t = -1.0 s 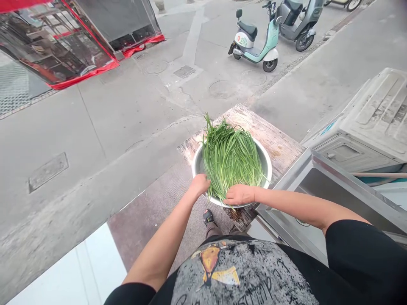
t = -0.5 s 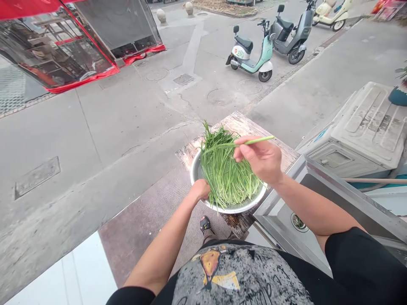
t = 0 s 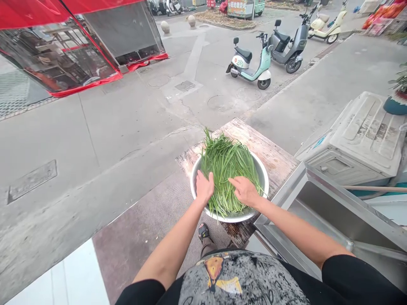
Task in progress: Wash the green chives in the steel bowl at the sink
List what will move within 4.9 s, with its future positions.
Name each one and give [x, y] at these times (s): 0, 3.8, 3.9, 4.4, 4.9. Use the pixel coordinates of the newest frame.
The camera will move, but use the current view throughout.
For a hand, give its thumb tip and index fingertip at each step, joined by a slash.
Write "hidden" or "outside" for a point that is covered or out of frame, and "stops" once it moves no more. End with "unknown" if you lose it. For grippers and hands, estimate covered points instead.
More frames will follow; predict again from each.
bunch of green chives: [229, 174] [231, 179] [231, 179] [227, 180] [227, 182]
left hand: [211, 173]/[201, 170] [220, 175]/[219, 176] [216, 178]/[212, 178] [227, 179]/[224, 169] [225, 179]/[221, 172]
right hand: [234, 187]/[229, 180] [240, 170]/[250, 168] [239, 169]/[251, 166] [225, 181]/[230, 169] [223, 183]/[229, 170]

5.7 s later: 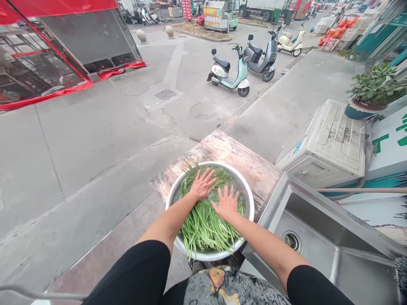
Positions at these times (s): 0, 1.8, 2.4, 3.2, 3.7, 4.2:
round steel bowl: [210, 211] [211, 206] [212, 205] [210, 205] [208, 211] [242, 224]
bunch of green chives: [209, 210] [213, 197] [212, 195] [207, 202] [209, 207] [244, 220]
left hand: [212, 188]/[218, 177] [178, 203]/[178, 203] [174, 222]/[174, 218] [174, 206]/[172, 204] [174, 205]/[176, 198] [204, 213]/[207, 204]
right hand: [211, 201]/[219, 187] [200, 246]/[188, 233] [205, 241]/[193, 236] [214, 225]/[211, 209] [248, 202]/[249, 204] [291, 223]/[291, 228]

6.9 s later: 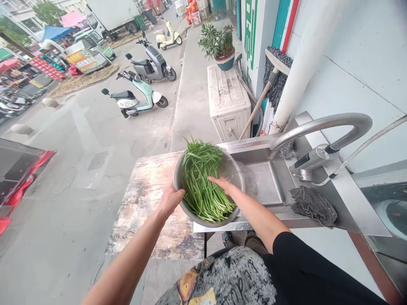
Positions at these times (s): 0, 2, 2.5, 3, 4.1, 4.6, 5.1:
round steel bowl: [209, 186] [231, 191] [246, 185] [239, 183] [239, 181] [234, 183] [235, 183]
bunch of green chives: [205, 182] hidden [248, 178] hidden [232, 179] [229, 181] [230, 182]
left hand: [181, 194]/[183, 186] [251, 170]/[241, 141] [228, 181]/[224, 156] [209, 191]/[210, 183] [211, 190]/[210, 184] [207, 191]/[206, 187] [206, 192]/[205, 188]

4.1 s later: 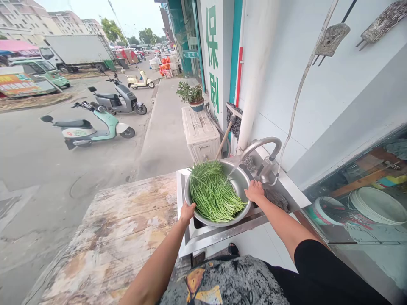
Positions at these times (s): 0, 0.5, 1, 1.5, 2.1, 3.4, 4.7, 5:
right hand: [245, 189]/[253, 180] [244, 190]/[246, 188] [244, 191]/[246, 191] stops

